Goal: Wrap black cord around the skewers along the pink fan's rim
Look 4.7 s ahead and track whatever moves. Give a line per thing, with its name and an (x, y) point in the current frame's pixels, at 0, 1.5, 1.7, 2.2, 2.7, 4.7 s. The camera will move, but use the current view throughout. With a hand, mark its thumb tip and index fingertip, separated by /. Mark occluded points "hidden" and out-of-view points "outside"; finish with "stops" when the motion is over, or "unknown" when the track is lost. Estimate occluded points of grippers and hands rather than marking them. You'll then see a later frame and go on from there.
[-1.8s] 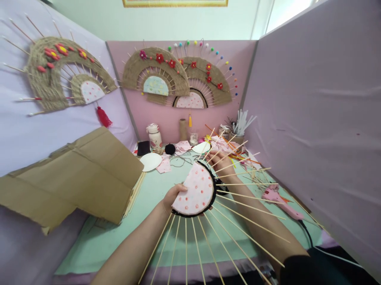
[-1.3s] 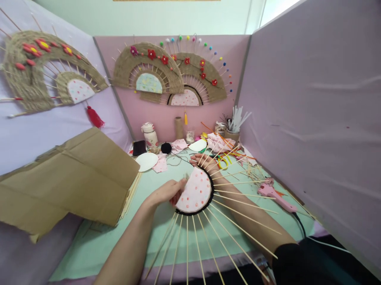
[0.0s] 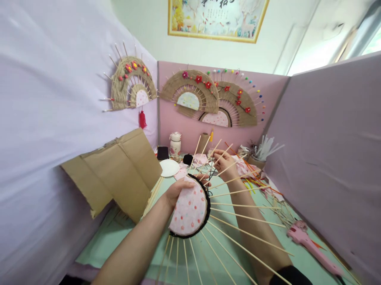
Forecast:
black cord: (211, 175) (222, 167) (219, 170) (202, 173) (200, 170) (201, 176)
left hand: (194, 185)/(206, 176) (196, 185)/(202, 174) (197, 186)/(204, 175) (199, 186)/(206, 180) (199, 183)/(206, 178) (198, 177)/(202, 175)
right hand: (214, 154)/(214, 152) (239, 149)/(240, 144) (233, 149)/(235, 144) (197, 161)/(200, 160) (203, 158)/(206, 156) (185, 165)/(189, 163)

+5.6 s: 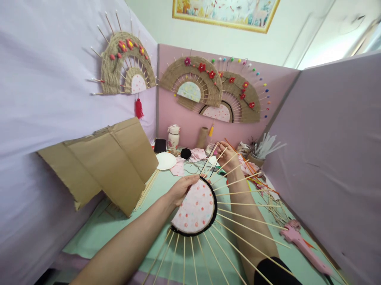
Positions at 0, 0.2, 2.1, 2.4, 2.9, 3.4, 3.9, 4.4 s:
black cord: (210, 164) (212, 163) hidden (218, 183) (222, 189) (221, 186) (218, 182) (217, 169)
left hand: (200, 178)/(206, 177) (200, 178)/(206, 177) (198, 175)/(194, 170) (197, 175)/(193, 170) (200, 177)/(196, 171) (199, 177)/(197, 168) (200, 178)/(200, 173) (200, 179)/(201, 174)

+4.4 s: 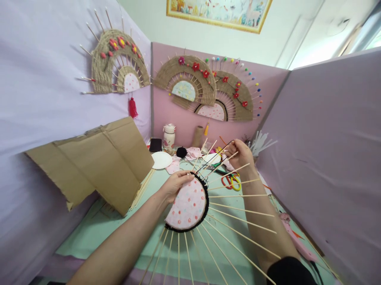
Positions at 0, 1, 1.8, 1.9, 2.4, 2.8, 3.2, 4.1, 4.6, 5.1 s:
black cord: (211, 167) (209, 190) (208, 188) (208, 188) (207, 186) (209, 189) stops
left hand: (195, 177)/(196, 173) (193, 181)/(197, 173) (192, 180)/(197, 171) (192, 180)/(196, 171) (196, 183)/(199, 175) (195, 182)/(198, 174) (191, 177)/(194, 169) (189, 185)/(197, 176) stops
right hand: (234, 141)/(236, 146) (219, 180)/(221, 183) (229, 177)/(230, 179) (230, 177)/(230, 179) (247, 165)/(246, 167) (252, 166)/(253, 167) (232, 171)/(235, 174) (219, 192)/(218, 193) (228, 183)/(229, 187) (249, 168)/(250, 175)

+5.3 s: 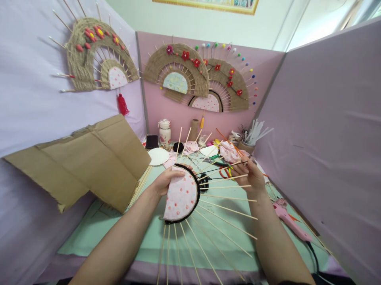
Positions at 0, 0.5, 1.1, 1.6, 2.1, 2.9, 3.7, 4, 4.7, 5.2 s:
pink dotted semicircular fan with skewers: (182, 195) (179, 181) (182, 182) (182, 184) (181, 183) (183, 189) (174, 176) (177, 178) (193, 185) (190, 178)
black cord: (204, 183) (201, 183) (203, 183) (203, 183) (203, 184) (213, 185) (217, 193) (215, 192) stops
left hand: (185, 175)/(191, 168) (174, 161)/(177, 152) (174, 164)/(180, 159) (173, 164)/(182, 157) (173, 163)/(181, 158) (179, 167)/(187, 163) (165, 157)/(172, 150) (168, 159)/(175, 153) (184, 165)/(191, 168) (184, 168)/(187, 164)
right hand: (245, 160)/(247, 166) (229, 163)/(230, 163) (213, 173)/(216, 176) (213, 178)/(214, 178) (219, 172)/(219, 175) (246, 158)/(250, 155) (208, 190)/(210, 195) (205, 191)/(197, 180) (205, 173)/(206, 176) (212, 170)/(211, 170)

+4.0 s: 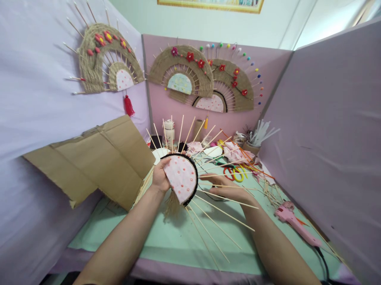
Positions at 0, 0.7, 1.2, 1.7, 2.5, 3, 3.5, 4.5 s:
pink dotted semicircular fan with skewers: (182, 178) (197, 185) (194, 178) (190, 175) (190, 178) (190, 179) (188, 176) (186, 167)
left hand: (172, 159)/(179, 153) (188, 165)/(195, 168) (188, 168)/(191, 164) (184, 163)/(186, 161) (188, 166)/(187, 164) (188, 167)/(187, 164) (185, 164)/(183, 163) (179, 159)/(180, 155)
right hand: (209, 191)/(201, 181) (210, 173)/(210, 176) (216, 170)/(215, 171) (216, 173)/(216, 175) (247, 156)/(246, 156) (259, 154)/(255, 154) (248, 156)/(247, 157) (217, 180)/(219, 185)

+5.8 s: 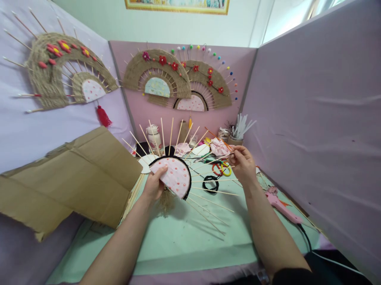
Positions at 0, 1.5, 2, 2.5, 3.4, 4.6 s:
pink dotted semicircular fan with skewers: (173, 176) (167, 167) (166, 166) (167, 167) (169, 170) (166, 167)
left hand: (168, 167)/(167, 165) (159, 163)/(159, 159) (157, 162)/(157, 158) (159, 163)/(159, 159) (163, 164)/(162, 160) (159, 162)/(157, 159)
right hand: (234, 151)/(235, 149) (202, 176)/(204, 179) (202, 179)/(203, 181) (221, 158)/(223, 165) (240, 149)/(238, 153) (229, 154)/(230, 153)

